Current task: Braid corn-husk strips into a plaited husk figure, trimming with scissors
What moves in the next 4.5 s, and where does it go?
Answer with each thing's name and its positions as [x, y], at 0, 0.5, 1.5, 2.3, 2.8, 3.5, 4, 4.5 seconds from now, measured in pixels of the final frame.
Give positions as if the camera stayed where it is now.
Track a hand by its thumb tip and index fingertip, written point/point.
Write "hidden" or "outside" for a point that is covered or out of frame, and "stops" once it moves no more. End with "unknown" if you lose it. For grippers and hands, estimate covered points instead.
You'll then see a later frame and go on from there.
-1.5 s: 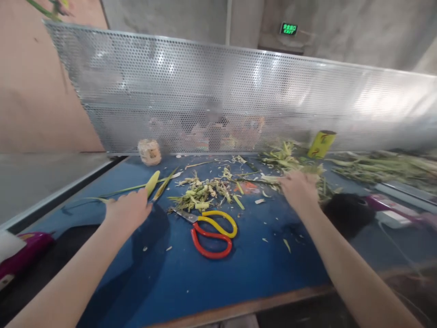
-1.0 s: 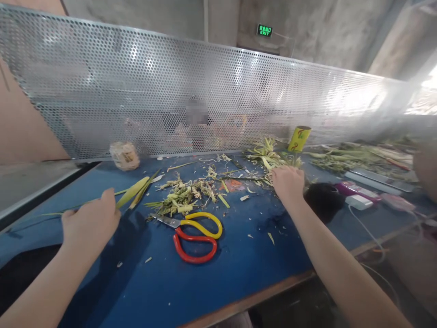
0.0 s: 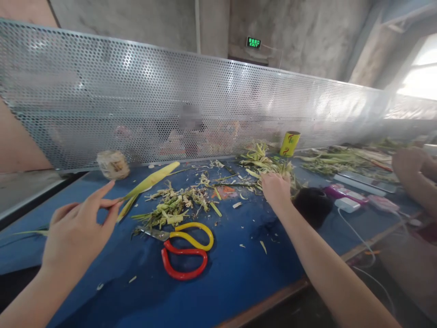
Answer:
broad yellow-green corn husk: [152, 180] [160, 187] [159, 187] [155, 188] [158, 187] [155, 188] stops
small pale husk piece: [254, 174] [249, 183] [228, 174] [233, 178] [237, 168] [233, 173] [231, 177] [237, 168]
left hand: [116, 203]/[110, 178] [123, 207]/[119, 187] [124, 213]/[128, 186] [119, 214]/[127, 190] [122, 211]/[133, 193] [116, 213]/[126, 192] [109, 214]/[126, 193] [115, 214]/[122, 193]
right hand: [265, 178]/[263, 180] [261, 183]/[260, 188] [233, 175]/[233, 180] [242, 178]/[240, 182] [242, 170]/[239, 173] unknown

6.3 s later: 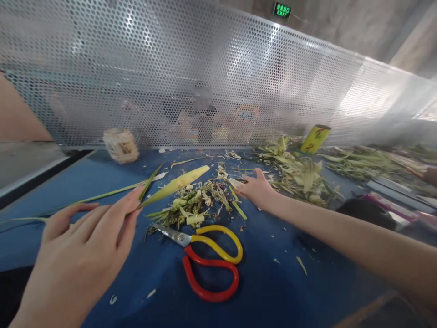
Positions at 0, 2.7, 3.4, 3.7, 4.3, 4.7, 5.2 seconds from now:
broad yellow-green corn husk: [178, 184] hidden hidden [167, 185] [166, 184] [184, 196] [198, 193]
small pale husk piece: [236, 184] hidden [271, 155] [260, 208] [285, 140] hidden hidden

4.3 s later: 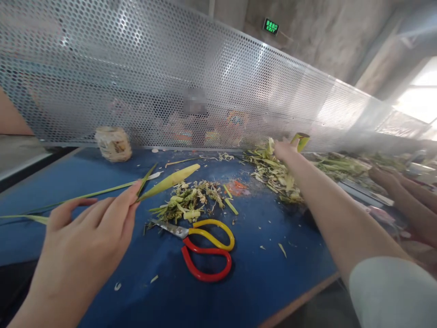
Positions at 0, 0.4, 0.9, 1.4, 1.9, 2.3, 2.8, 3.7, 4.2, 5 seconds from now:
broad yellow-green corn husk: [170, 180] [186, 191] [198, 188] [223, 176] [231, 178] [246, 166] [223, 180] [230, 186] [216, 187] [218, 189]
left hand: [132, 212]/[136, 181] [151, 213]/[160, 191] [164, 214]/[168, 190] [193, 197]/[188, 183] [224, 202]/[210, 164] [236, 176]/[229, 149] [215, 191]/[208, 169] [206, 198]/[210, 177] [210, 190]/[202, 176] [204, 196]/[192, 161]
right hand: [276, 150]/[274, 151] [231, 188]/[225, 178] [206, 186]/[201, 198] [227, 181]/[220, 179] [226, 185]/[229, 190] [244, 176]/[242, 178] [225, 187]/[223, 187] [219, 195]/[220, 192] [231, 187]/[227, 182] [228, 185]/[228, 183]

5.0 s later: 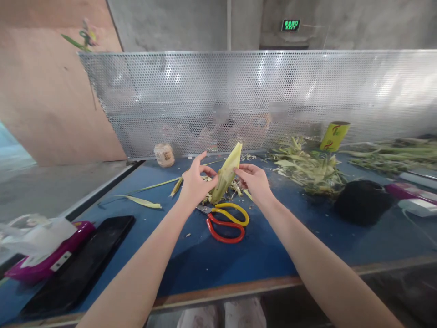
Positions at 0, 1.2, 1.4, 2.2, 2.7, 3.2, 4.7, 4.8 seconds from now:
broad yellow-green corn husk: [227, 172] [229, 172] [230, 173] [237, 183] [236, 181] [224, 181] [158, 156] [156, 155]
red and yellow handled scissors: [220, 218] [220, 218] [220, 218] [220, 218] [220, 218] [220, 218] [255, 169] [259, 166]
left hand: [216, 177]/[207, 152] [220, 174]/[204, 154] [218, 175]/[207, 151] [225, 163]/[219, 153] [277, 142]/[267, 124] [222, 183]/[213, 169] [164, 162]/[148, 155] [164, 162]/[147, 156]
right hand: [234, 168]/[237, 169] [238, 168]/[242, 172] [239, 169]/[242, 173] [244, 177]/[245, 179] [242, 178]/[244, 179] [227, 176]/[230, 177] [257, 179]/[256, 166] [252, 173]/[256, 169]

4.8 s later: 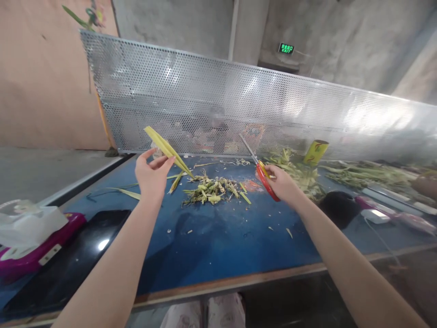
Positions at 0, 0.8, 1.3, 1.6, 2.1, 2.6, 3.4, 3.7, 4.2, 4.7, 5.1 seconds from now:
broad yellow-green corn husk: [167, 150] [187, 157] [199, 162] stops
red and yellow handled scissors: [262, 171] [265, 177] [260, 186] [265, 195] [266, 197] [277, 198] [275, 194] [273, 194] [260, 197] stops
left hand: [175, 158]/[157, 150] [195, 165]/[177, 154] [207, 172]/[193, 157] [209, 172]/[196, 157] [205, 170]/[190, 156] stops
right hand: [256, 177]/[258, 174] [258, 168]/[259, 178] [256, 184]/[262, 191] [267, 196]/[270, 196] [266, 196]/[270, 197] [273, 200]/[282, 203] [273, 194]/[284, 199] [272, 195]/[280, 199] [263, 197]/[266, 199] stops

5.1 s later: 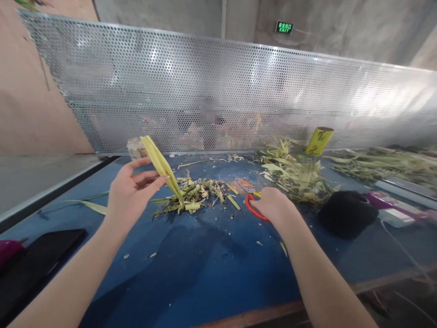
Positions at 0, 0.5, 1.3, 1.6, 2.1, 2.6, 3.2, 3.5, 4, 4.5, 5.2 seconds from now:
red and yellow handled scissors: [252, 200] [246, 199] [242, 199] [245, 199] [246, 197] [245, 197] [244, 197] [244, 198] [244, 198] [248, 201] [241, 205]
left hand: [169, 177]/[154, 161] [167, 177]/[152, 162] [168, 176]/[152, 160] [166, 177]/[151, 160] [167, 177]/[151, 160] [166, 176]/[149, 160] [166, 177]/[150, 160] [167, 176]/[151, 159] [167, 177]/[151, 160] [164, 175]/[148, 159] [160, 176]/[148, 160]
right hand: [252, 201]/[260, 206] [247, 201]/[252, 202] [247, 203]/[248, 202] [247, 202]/[252, 200] [247, 199]/[254, 199] [247, 199]/[253, 199] [247, 200]/[252, 199] [246, 201]/[252, 200] [246, 200]/[253, 200] [250, 205]/[255, 202] [249, 197]/[236, 224]

